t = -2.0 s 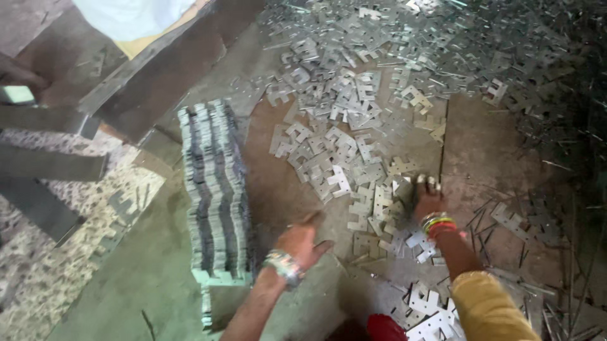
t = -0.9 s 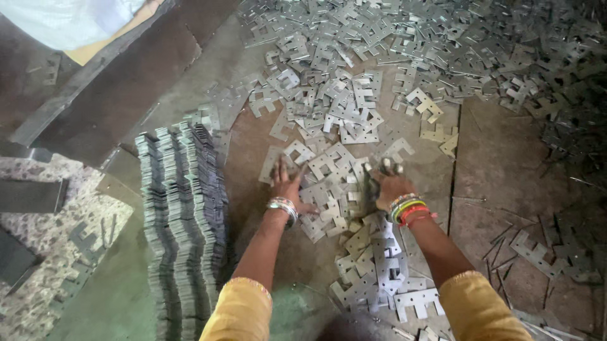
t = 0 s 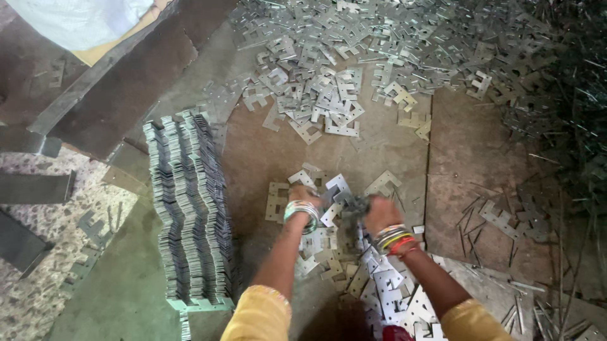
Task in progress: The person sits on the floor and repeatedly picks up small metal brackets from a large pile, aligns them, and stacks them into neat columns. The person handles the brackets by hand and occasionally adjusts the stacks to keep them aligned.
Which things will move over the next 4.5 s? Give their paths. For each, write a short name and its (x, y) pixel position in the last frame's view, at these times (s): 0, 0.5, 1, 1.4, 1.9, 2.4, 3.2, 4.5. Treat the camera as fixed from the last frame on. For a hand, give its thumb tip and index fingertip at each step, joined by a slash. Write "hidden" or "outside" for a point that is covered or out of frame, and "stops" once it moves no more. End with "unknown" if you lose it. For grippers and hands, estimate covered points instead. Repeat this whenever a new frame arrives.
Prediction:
bunch of E-shaped metal brackets: (341, 201) (349, 239) (348, 265) (337, 263) (297, 252) (282, 237) (277, 240) (266, 258)
left hand: (325, 204)/(314, 195) (332, 253)/(330, 235) (337, 273)/(334, 268) (334, 272)/(333, 267) (297, 254)/(295, 248) (272, 227)/(276, 222) (278, 234)/(268, 234) (245, 241)/(269, 238)
right hand: (370, 211)/(371, 207) (373, 244)/(368, 227) (372, 264)/(368, 250) (353, 260)/(353, 248) (340, 190)/(352, 189) (318, 193)/(322, 186) (288, 198)/(300, 188) (282, 216)/(276, 196)

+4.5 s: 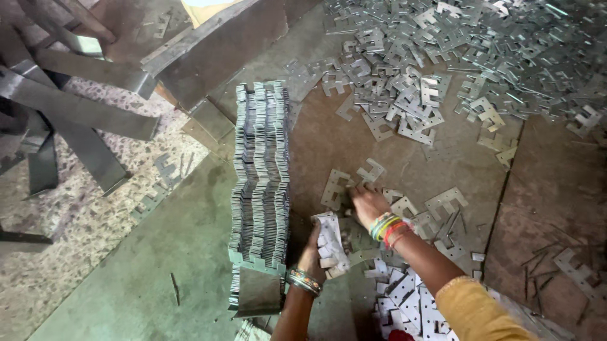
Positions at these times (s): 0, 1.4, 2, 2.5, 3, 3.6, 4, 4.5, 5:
bunch of E-shaped metal brackets: (331, 244) (325, 253) (332, 255) (338, 249) (333, 252) (329, 257) (338, 260) stops
left hand: (316, 223)/(336, 226) (328, 245)/(320, 239) (315, 231)/(334, 231) (333, 236)/(337, 234) (295, 238)/(327, 229) (310, 238)/(329, 237) (320, 239)/(341, 240) (332, 242)/(342, 242) (328, 239)/(339, 239)
right hand: (351, 208)/(352, 188) (367, 231)/(363, 214) (362, 219)/(376, 195) (364, 235)/(360, 227) (366, 221)/(362, 203) (383, 217)/(370, 201) (415, 217)/(395, 199) (406, 213)/(394, 200) (367, 230)/(355, 204)

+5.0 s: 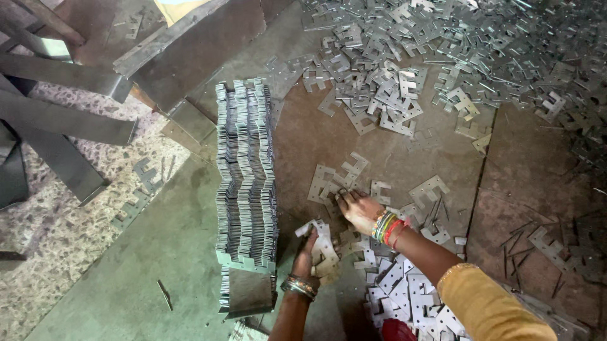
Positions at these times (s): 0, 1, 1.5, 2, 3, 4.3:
bunch of E-shaped metal brackets: (322, 249) (315, 236) (316, 240) (315, 239) (316, 241) (348, 259)
left hand: (314, 230)/(325, 229) (286, 225)/(313, 220) (301, 223)/(315, 222) (313, 228)/(315, 224) (297, 228)/(317, 225) (340, 257)/(340, 239)
right hand: (352, 218)/(338, 193) (338, 205)/(339, 189) (362, 195)/(340, 190) (342, 193)/(348, 184) (350, 208)/(331, 193) (388, 224)/(407, 218)

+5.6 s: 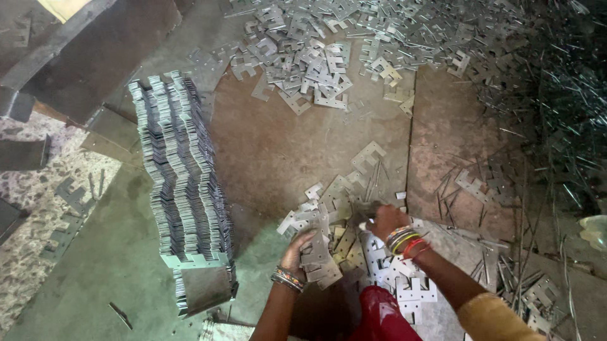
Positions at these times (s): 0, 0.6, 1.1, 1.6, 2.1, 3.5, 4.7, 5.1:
bunch of E-shaped metal brackets: (317, 252) (318, 261) (318, 260) (314, 266) (315, 260) (307, 262) (291, 257) (290, 259)
left hand: (309, 232)/(315, 226) (300, 233)/(320, 236) (308, 239)/(317, 237) (304, 239)/(315, 240) (305, 241)/(313, 235) (303, 245)/(308, 240) (282, 247)/(290, 241) (278, 248)/(284, 242)
right hand: (364, 224)/(375, 216) (355, 235)/(360, 219) (372, 238)/(367, 222) (376, 257)/(376, 242) (348, 238)/(347, 223) (378, 213)/(381, 206) (339, 197)/(332, 185) (319, 227)/(325, 207)

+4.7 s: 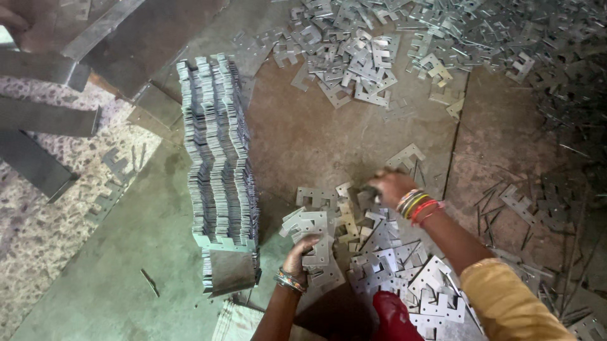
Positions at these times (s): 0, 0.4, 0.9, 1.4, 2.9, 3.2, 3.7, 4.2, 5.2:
bunch of E-shaped metal brackets: (318, 252) (316, 254) (308, 253) (302, 257) (303, 261) (311, 256) (312, 259) (317, 267) (328, 262)
left hand: (311, 241)/(318, 235) (306, 242)/(312, 235) (296, 239)/(306, 233) (292, 243)/(299, 239) (289, 246)/(296, 240) (292, 244)/(305, 237) (298, 240)/(311, 236) (300, 248)/(314, 243) (318, 243)/(329, 241)
right hand: (375, 198)/(368, 185) (349, 226)/(358, 207) (355, 209)/(358, 188) (318, 188)/(312, 171) (336, 200)/(335, 189) (355, 219)/(347, 204) (380, 228)/(367, 198) (385, 201)/(377, 183) (378, 240)/(361, 229)

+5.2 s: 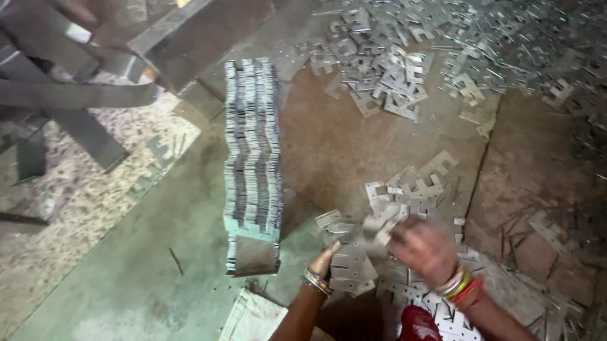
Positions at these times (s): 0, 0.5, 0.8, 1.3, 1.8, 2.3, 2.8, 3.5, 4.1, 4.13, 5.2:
bunch of E-shaped metal brackets: (349, 261) (377, 254) (367, 255) (352, 257) (354, 262) (353, 262) (362, 260) (353, 264) (246, 250) (246, 251) (259, 245)
left hand: (341, 241)/(352, 241) (357, 261)/(343, 235) (337, 249)/(327, 230) (326, 238)/(328, 236) (329, 234)/(340, 230) (333, 238)/(338, 226) (360, 254)/(356, 227) (283, 236)/(301, 215) (208, 222)/(220, 205) (210, 223)/(221, 206) (239, 214)/(229, 198)
right hand: (404, 244)/(389, 231) (386, 261)/(397, 225) unknown

